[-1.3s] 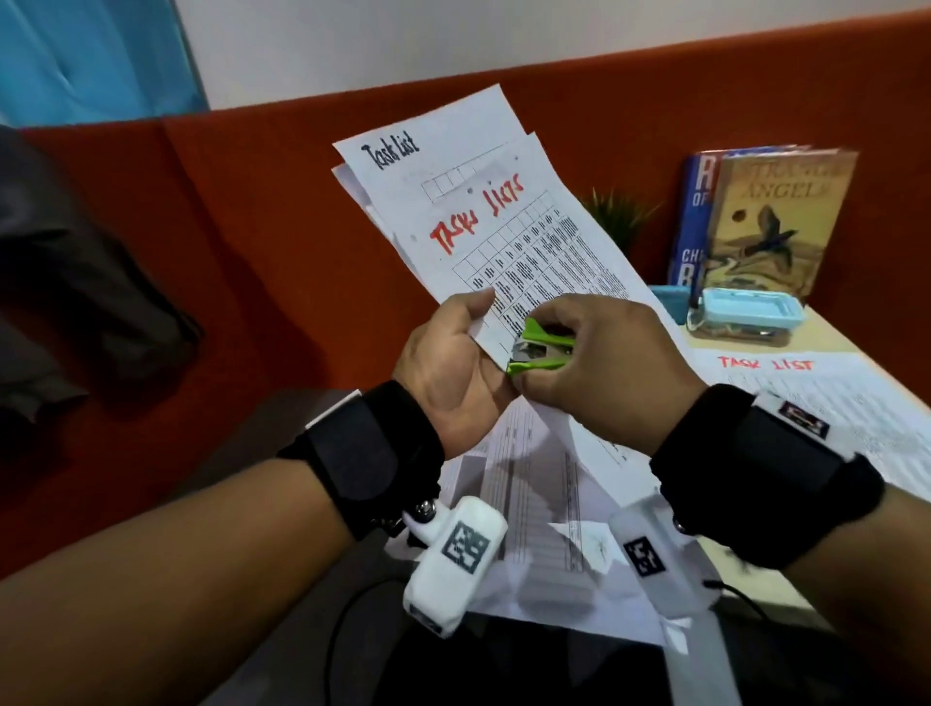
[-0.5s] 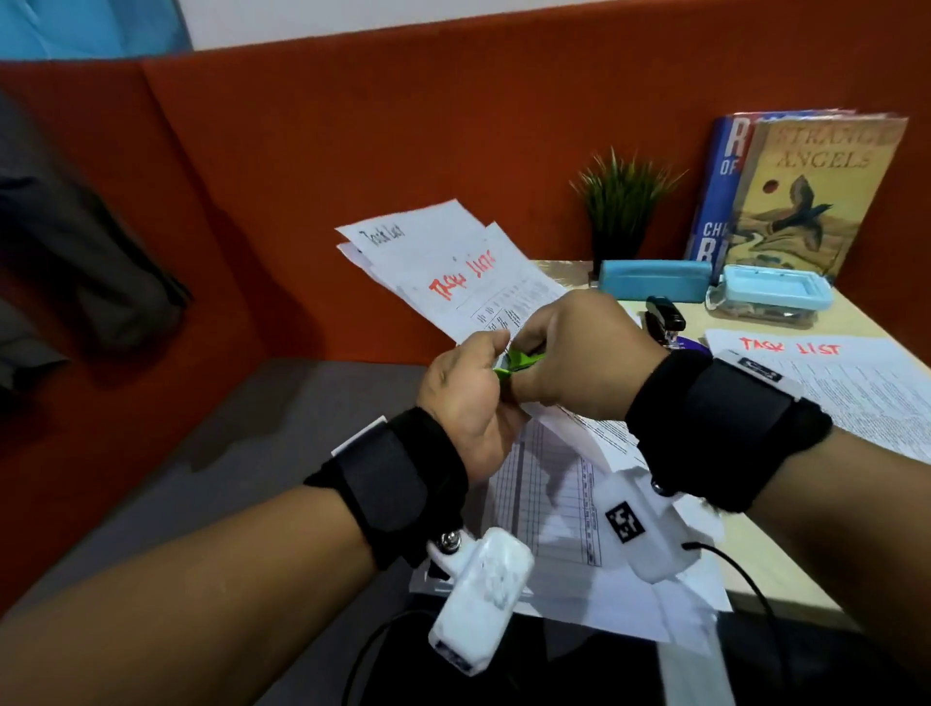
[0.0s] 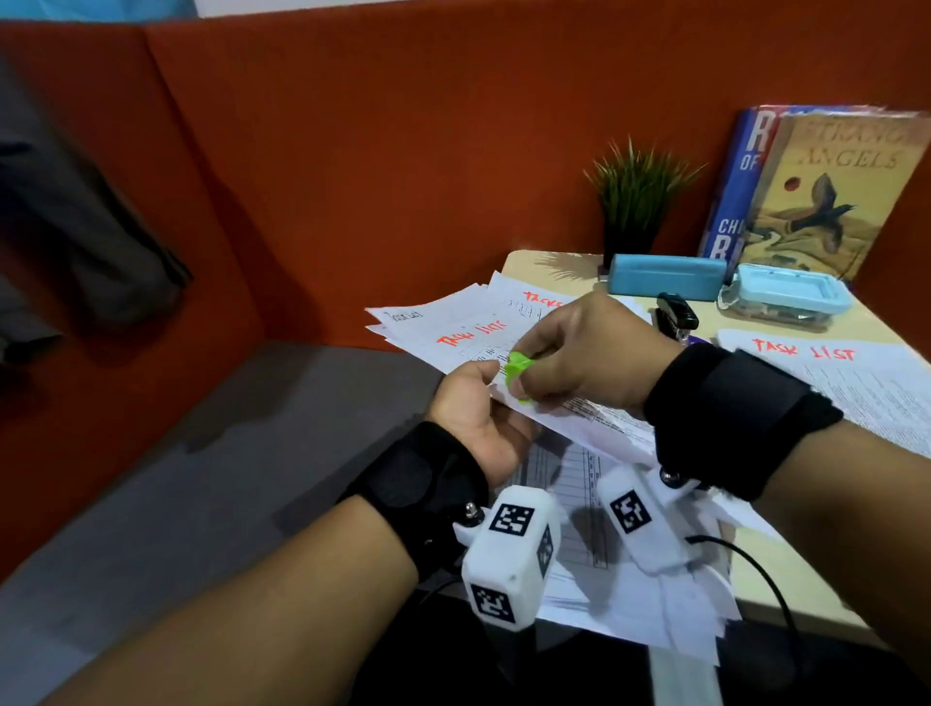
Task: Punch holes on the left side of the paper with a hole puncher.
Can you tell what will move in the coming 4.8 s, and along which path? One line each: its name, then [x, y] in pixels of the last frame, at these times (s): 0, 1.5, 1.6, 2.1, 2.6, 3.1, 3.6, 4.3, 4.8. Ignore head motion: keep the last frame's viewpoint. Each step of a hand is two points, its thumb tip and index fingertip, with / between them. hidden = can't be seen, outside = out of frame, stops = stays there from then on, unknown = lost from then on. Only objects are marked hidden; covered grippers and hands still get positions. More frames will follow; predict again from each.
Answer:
green staple remover: [518, 368] [529, 367] [532, 365] [550, 377] [586, 396] [587, 398] [577, 393] [602, 400] [610, 431]
paper set headed "Tasks Lists" with dense text table: [502, 346] [501, 339] [504, 340] [521, 351] [538, 348] [547, 324] [562, 303] [548, 344] [555, 286]
left hand: [501, 371]/[537, 368] [520, 367]/[540, 365] [524, 372]/[539, 368] [517, 374]/[542, 368] [508, 366]/[547, 351] [523, 359]/[553, 342] [542, 365]/[545, 359] [511, 375]/[526, 355] [520, 326]/[544, 314]
right hand: [515, 390]/[518, 375] [519, 382]/[544, 377] [523, 381]/[540, 374] [548, 391]/[552, 384] [572, 429]/[563, 384] [559, 430]/[609, 408] [556, 410]/[579, 402] [588, 427]/[582, 392] [603, 445]/[572, 410]

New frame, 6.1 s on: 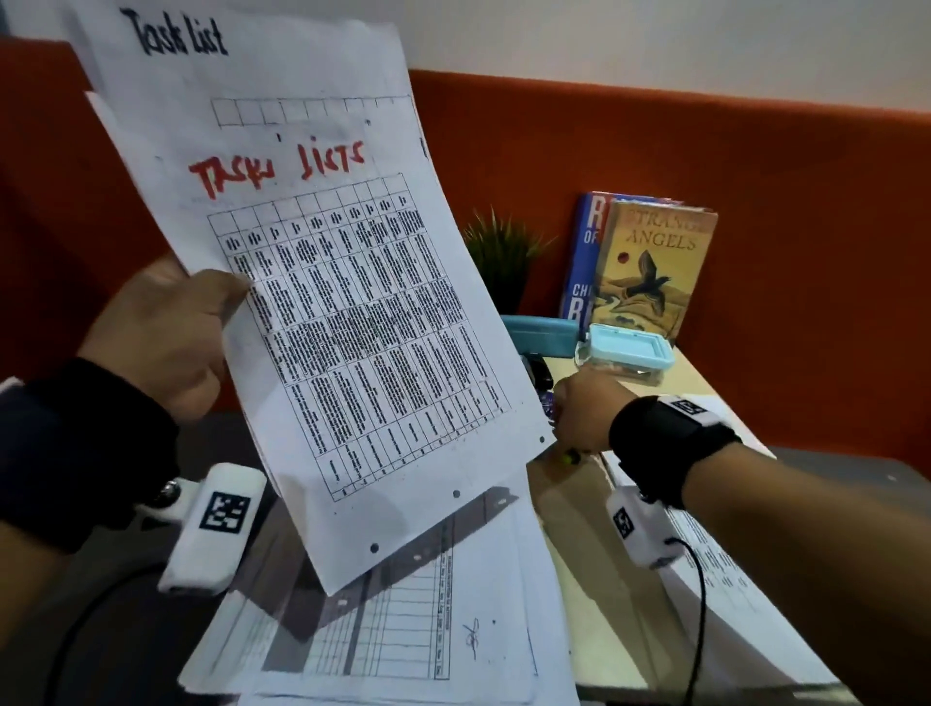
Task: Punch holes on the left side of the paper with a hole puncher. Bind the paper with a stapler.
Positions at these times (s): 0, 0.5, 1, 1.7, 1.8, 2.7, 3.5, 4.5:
black stapler: [538, 374] hidden hidden hidden hidden hidden hidden [811, 29]
paper set headed "Tasks Lists" with dense text table: hidden [429, 275] [424, 304] [438, 318] [434, 312] [429, 297] [378, 321] [415, 323]
right hand: [554, 439]/[566, 427] [500, 228]/[497, 205] [484, 303]/[505, 274] [484, 260]/[510, 235] [488, 250]/[510, 224] [489, 308]/[507, 276] [512, 352]/[529, 354] outside

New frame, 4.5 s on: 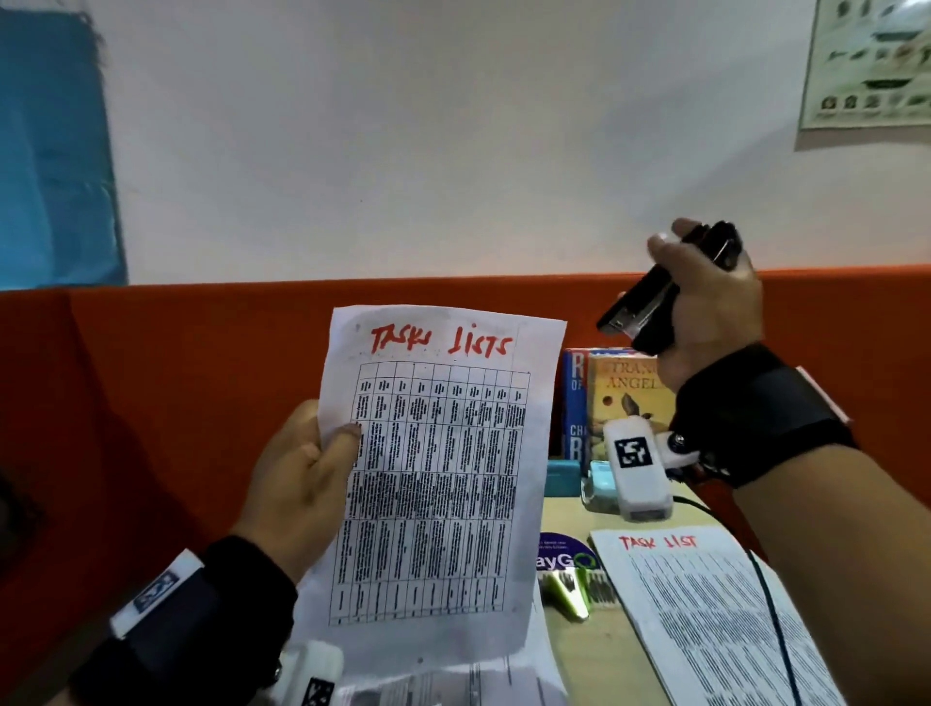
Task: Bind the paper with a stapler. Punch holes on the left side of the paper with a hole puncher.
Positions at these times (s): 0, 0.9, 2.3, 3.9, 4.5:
black stapler: [669, 287] [608, 300] [558, 517] [545, 535] [545, 535]
paper set headed "Tasks Lists" with dense text table: [433, 488] [465, 520] [394, 561] outside outside
left hand: [351, 424]/[367, 421] [363, 435]/[385, 424] [315, 509]/[336, 504] outside/[355, 664] outside/[367, 671]
right hand: [656, 236]/[673, 234] [630, 221]/[608, 265] [541, 492]/[548, 492] [745, 573]/[771, 579] outside

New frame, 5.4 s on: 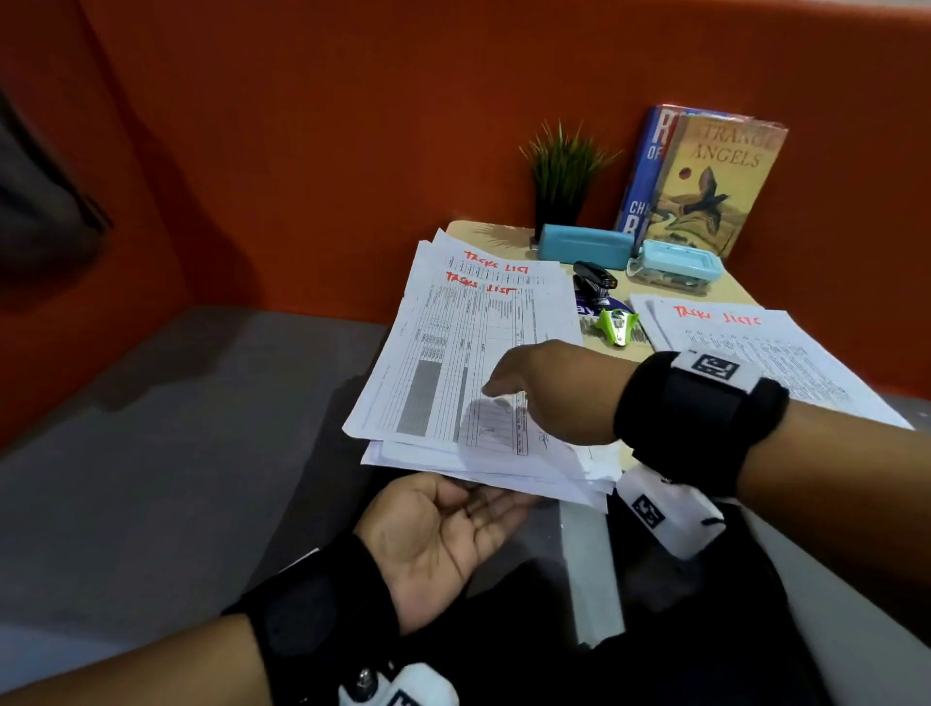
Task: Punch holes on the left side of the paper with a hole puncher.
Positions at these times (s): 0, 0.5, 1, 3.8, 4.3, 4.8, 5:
green staple remover: [617, 325] [617, 325] [617, 325] [617, 325] [616, 309] [615, 294] [615, 288]
paper set headed "Tasks List" with gray-bar form: [463, 364] [463, 364] [463, 364] hidden [456, 252] [437, 323] [460, 325]
left hand: [471, 501]/[518, 467] [473, 523]/[519, 468] [480, 532]/[525, 465] unknown
right hand: [540, 395]/[495, 397] [561, 395]/[523, 404] [595, 381]/[561, 378] unknown

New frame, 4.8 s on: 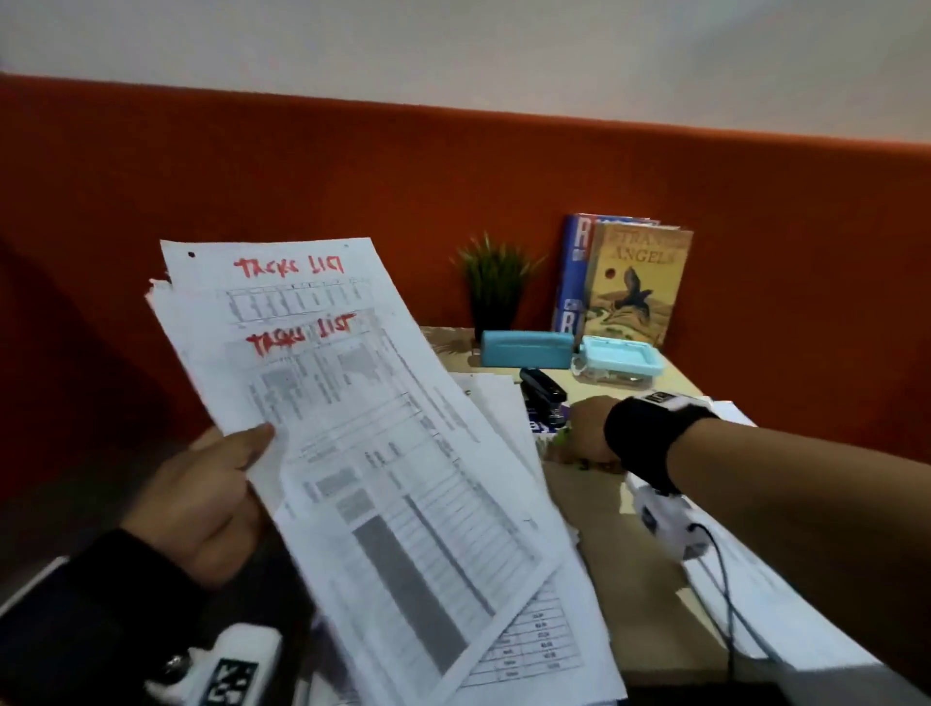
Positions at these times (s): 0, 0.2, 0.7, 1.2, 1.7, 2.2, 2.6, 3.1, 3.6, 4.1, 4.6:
green staple remover: [570, 417] [568, 412] [366, 446] [370, 447] [368, 450] [367, 450] [373, 467] [426, 473] [355, 463] [354, 463] [362, 478]
paper set headed "Tasks List" with gray-bar form: [378, 466] [401, 467] [385, 347] [388, 346] [381, 357] [393, 357] [369, 405] [393, 457] [352, 405] [360, 397] [363, 426]
left hand: [285, 427]/[305, 397] [299, 415]/[330, 397] [326, 390]/[353, 378] [334, 412]/[365, 405] [351, 426]/[375, 427] [351, 425]/[380, 424] [348, 455]/[362, 432] [334, 462]/[350, 437] [319, 445]/[362, 419] [325, 449]/[363, 437] [346, 465]/[370, 446]
right hand: [552, 447]/[588, 452] [567, 419]/[583, 422] [346, 479]/[364, 418] [345, 475]/[383, 455] [354, 470]/[385, 459] [354, 468]/[376, 460] [383, 491]/[387, 481] [428, 494]/[446, 473] [334, 479]/[383, 466] [341, 477]/[368, 467] [368, 492]/[372, 483]

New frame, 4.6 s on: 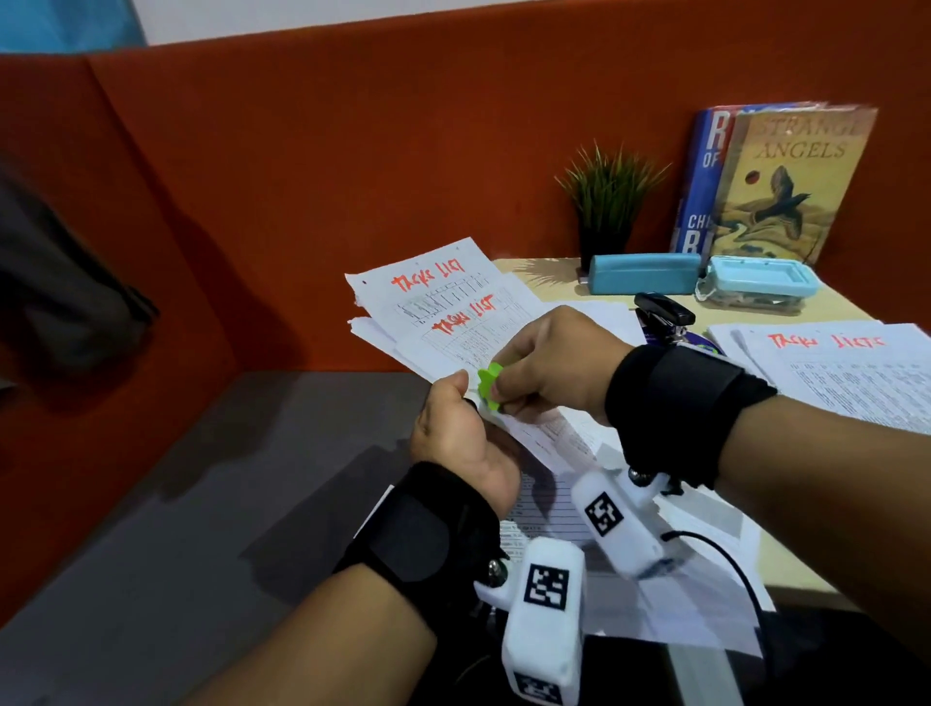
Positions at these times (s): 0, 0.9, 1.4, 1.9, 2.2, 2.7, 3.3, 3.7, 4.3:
green staple remover: [490, 386] [541, 415] [534, 416] [529, 414] [528, 430] [552, 397] [587, 383] [599, 357] [711, 384]
paper set headed "Tasks List" with gray-bar form: [480, 346] [505, 365] [517, 341] [517, 338] [519, 358] [500, 368] [507, 392] [494, 387] [489, 368]
left hand: [471, 377]/[492, 361] [457, 361]/[485, 342] [467, 354]/[503, 334] [509, 385]/[506, 353] [504, 416]/[498, 391] [479, 413]/[480, 396] [463, 404]/[469, 391] [449, 404]/[451, 382] [411, 366]/[433, 345]
right hand: [495, 401]/[498, 393] [534, 427]/[558, 412] [514, 433]/[557, 418] [527, 436]/[530, 429] [535, 443]/[528, 433] [548, 406]/[544, 405] [583, 399]/[593, 380] [590, 380]/[586, 341] [693, 290]/[692, 289]

